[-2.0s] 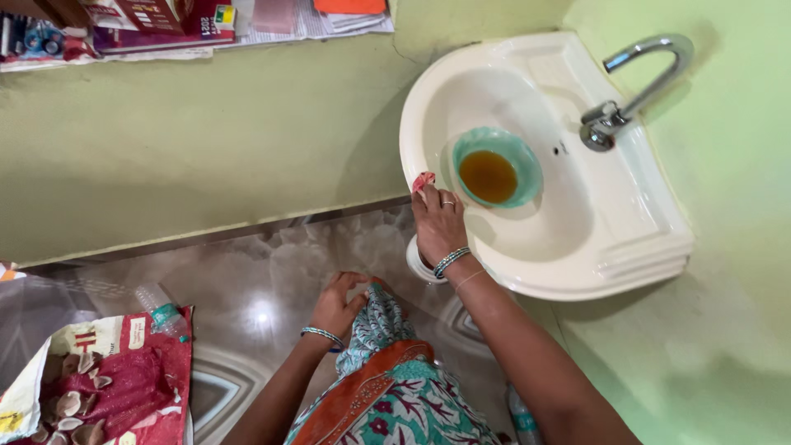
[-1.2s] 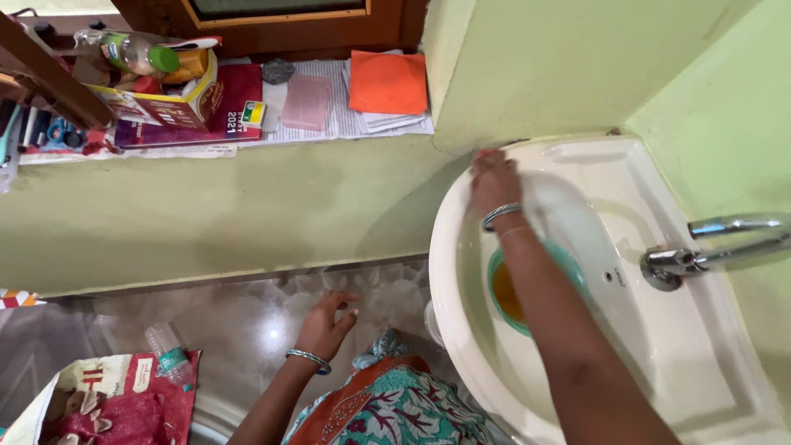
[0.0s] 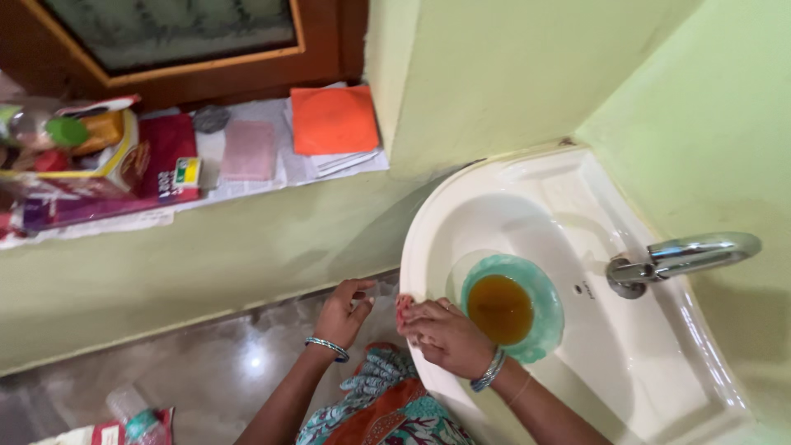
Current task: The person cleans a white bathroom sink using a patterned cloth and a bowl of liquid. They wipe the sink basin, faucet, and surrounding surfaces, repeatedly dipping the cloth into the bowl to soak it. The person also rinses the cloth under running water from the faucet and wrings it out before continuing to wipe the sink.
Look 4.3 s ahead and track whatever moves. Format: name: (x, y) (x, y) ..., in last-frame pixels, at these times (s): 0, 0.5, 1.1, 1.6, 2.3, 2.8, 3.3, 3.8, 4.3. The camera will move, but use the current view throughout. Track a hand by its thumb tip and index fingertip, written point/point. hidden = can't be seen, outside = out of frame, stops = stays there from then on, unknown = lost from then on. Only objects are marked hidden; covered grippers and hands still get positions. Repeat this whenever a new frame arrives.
red and cream patterned cloth: (405, 309) (549, 177) (524, 184) (507, 189) (532, 174) (553, 174) (569, 172) (506, 192) (541, 202)
left hand: (370, 302)/(369, 284) (443, 265)/(447, 231) (448, 263)/(446, 221) (445, 264)/(444, 223) stops
right hand: (419, 342)/(404, 327) (564, 172)/(571, 152) (548, 150)/(559, 151) (463, 179)/(470, 166) (569, 136)/(562, 130) (539, 183)/(552, 164) (554, 192)/(567, 172) (462, 204)/(478, 174) (558, 190)/(564, 179)

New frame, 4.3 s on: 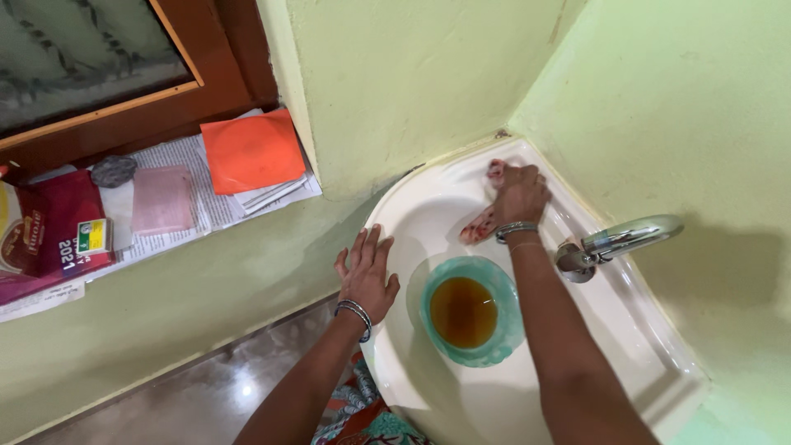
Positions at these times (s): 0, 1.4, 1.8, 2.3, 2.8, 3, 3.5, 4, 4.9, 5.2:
red and cream patterned cloth: (492, 198) (517, 253) (511, 250) (494, 234) (465, 178) (400, 194) (514, 146) (507, 166) (425, 250) (381, 301)
left hand: (394, 279)/(388, 239) (386, 279)/(384, 238) (387, 279)/(385, 238) (386, 278)/(385, 237) (386, 278)/(384, 237) (385, 274)/(377, 225) (385, 271)/(376, 223) (385, 271)/(376, 225) (405, 303)/(389, 268) (318, 326)/(337, 307)
right hand: (506, 183)/(511, 170) (532, 248)/(537, 245) (515, 212)/(529, 203) (509, 181)/(515, 167) (452, 200)/(454, 177) (403, 221)/(391, 200) (527, 156)/(537, 121) (505, 190)/(505, 170) (473, 256)/(462, 237) (460, 289)/(453, 254)

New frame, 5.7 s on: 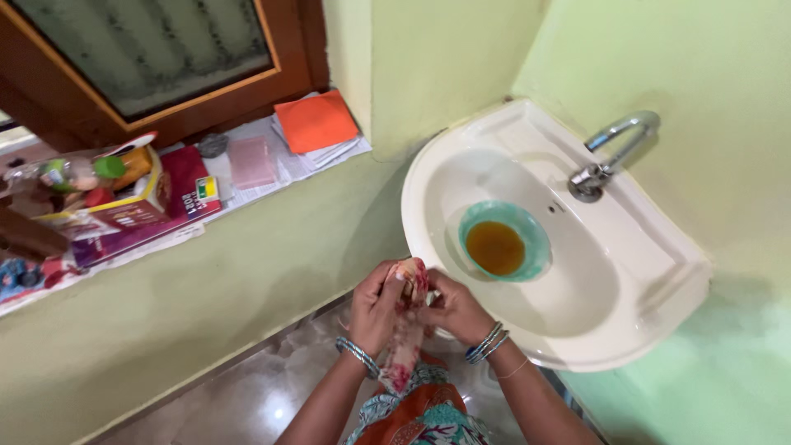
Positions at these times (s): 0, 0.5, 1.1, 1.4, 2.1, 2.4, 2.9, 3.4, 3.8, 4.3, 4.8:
red and cream patterned cloth: (408, 309) (417, 327) (525, 254) (559, 214) (502, 136) (505, 147) (520, 177) (534, 156) (512, 89) (528, 108) (564, 151)
left hand: (398, 275)/(412, 268) (379, 309)/(380, 283) (511, 265)/(499, 229) (561, 221)/(551, 194) (523, 151)/(522, 129) (530, 159)/(532, 142) (556, 200)/(556, 190) (548, 172)/(564, 159) (507, 120)/(508, 88) (530, 130)/(541, 107) (558, 176)/(567, 156)
right hand: (413, 314)/(409, 284) (436, 307)/(428, 284) (567, 233)/(568, 198) (563, 211)/(565, 191) (617, 290)/(617, 280) (612, 314)/(608, 305) (622, 295)/(618, 283) (621, 296)/(618, 282) (626, 289)/(621, 275) (621, 295)/(615, 285) (624, 292)/(620, 279)

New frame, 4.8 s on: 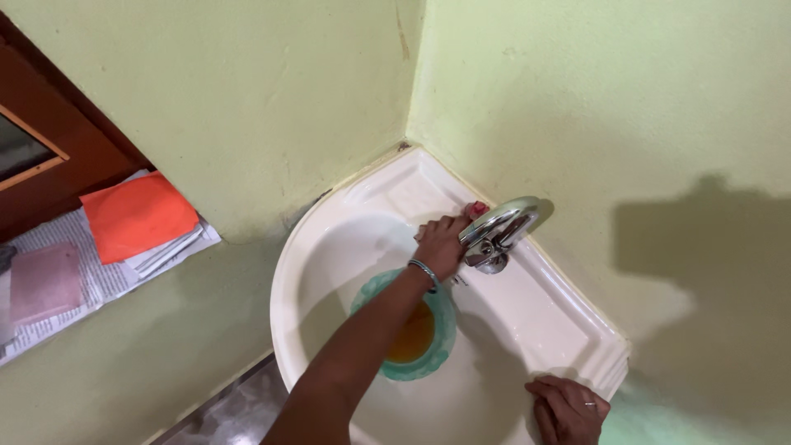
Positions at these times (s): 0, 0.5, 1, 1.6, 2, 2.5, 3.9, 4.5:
red and cream patterned cloth: (467, 216) (419, 181) (439, 250) (530, 295) (510, 268) (535, 342) (469, 251) (513, 251)
left hand: (463, 247)/(472, 221) (407, 201)/(412, 191) (464, 262)/(472, 242) (519, 334)/(524, 307) (494, 290)/(501, 272) (518, 352)/(535, 332) (437, 287)/(432, 248) (453, 204)/(450, 201)
right hand: (539, 399)/(533, 385) (543, 403)/(535, 390) (538, 394)/(531, 385) (536, 396)/(528, 386) (539, 395)/(529, 384) (542, 339)/(540, 329) (530, 223)/(516, 215) (538, 251)/(537, 254)

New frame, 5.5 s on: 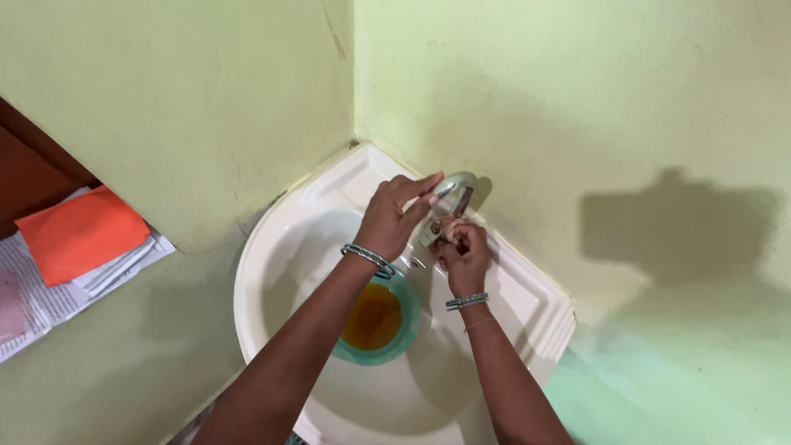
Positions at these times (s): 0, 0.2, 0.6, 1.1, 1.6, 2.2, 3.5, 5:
red and cream patterned cloth: (452, 231) (449, 250) (454, 241) (412, 276) (450, 205) (399, 287) (433, 235) (453, 236)
left hand: (431, 201)/(438, 177) (433, 198)/(438, 170) (387, 255)/(386, 240) (391, 299)/(393, 290) (376, 296)/(381, 286) (374, 279)/(386, 263) (364, 292)/(376, 286) (359, 303)/(371, 298)
right hand: (446, 246)/(452, 239) (443, 255)/(450, 251) (455, 247)/(460, 238) (415, 287)/(414, 273) (471, 190)/(484, 180) (419, 261)/(411, 245) (431, 255)/(438, 237) (468, 266)/(453, 242)

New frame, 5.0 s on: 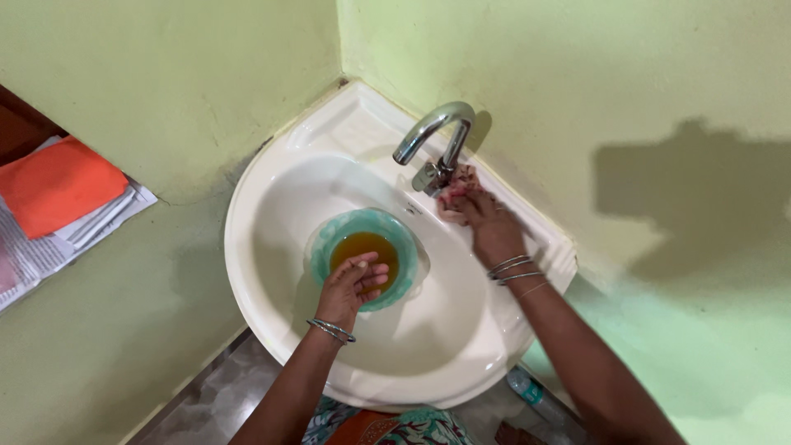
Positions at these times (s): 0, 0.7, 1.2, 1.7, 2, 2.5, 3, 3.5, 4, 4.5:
red and cream patterned cloth: (459, 192) (482, 280) (495, 319) (494, 328) (427, 380) (288, 375) (212, 265) (198, 210) (218, 269) (312, 380)
left hand: (361, 263)/(373, 257) (321, 343)/(332, 328) (317, 407)/(329, 388) (317, 406)/(328, 390) (324, 399)/(317, 368) (304, 417)/(290, 384) outside/(280, 435) outside outside outside/(317, 440)
right hand: (474, 223)/(458, 198) (496, 303)/(483, 286) (509, 343)/(507, 319) (502, 352)/(503, 335) (435, 419)/(431, 387) (299, 398)/(283, 386) (216, 275)/(201, 265) (205, 215)/(199, 203) (232, 290)/(214, 280) (331, 399)/(317, 382)

